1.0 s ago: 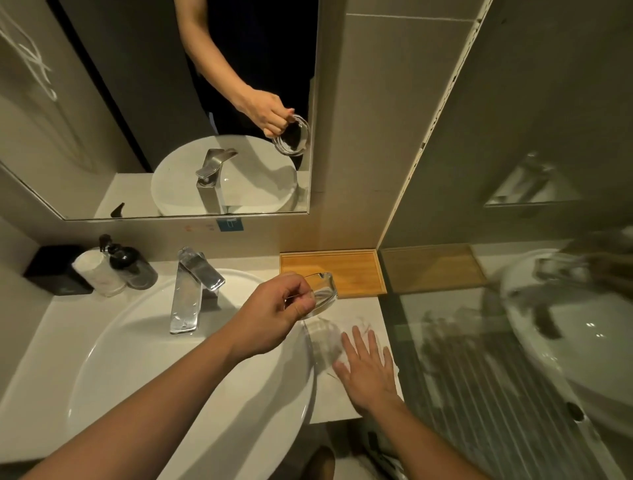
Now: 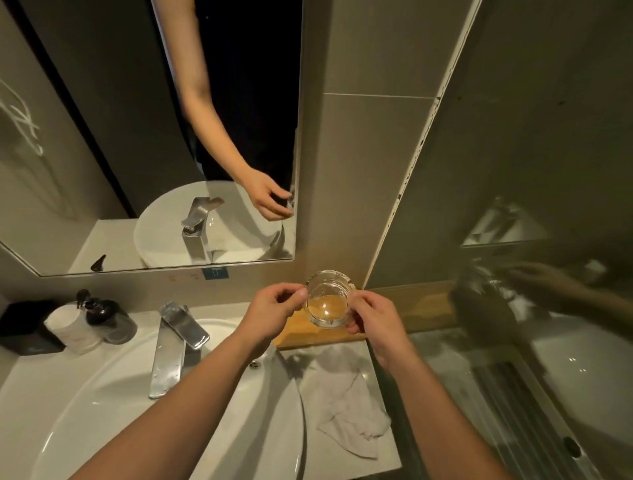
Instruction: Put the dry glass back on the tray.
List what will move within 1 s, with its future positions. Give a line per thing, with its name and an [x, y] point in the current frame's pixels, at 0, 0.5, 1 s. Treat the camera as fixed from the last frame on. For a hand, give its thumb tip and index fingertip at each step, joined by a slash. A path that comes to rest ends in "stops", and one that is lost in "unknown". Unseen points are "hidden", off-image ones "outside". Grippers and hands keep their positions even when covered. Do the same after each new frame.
clear round glass: [328, 299] [324, 307] [319, 315]
left hand: [305, 293]/[308, 292] [308, 302]/[310, 299] [303, 312]/[305, 312]
right hand: [350, 296]/[342, 302] [341, 300]/[331, 306] [337, 308]/[333, 311]

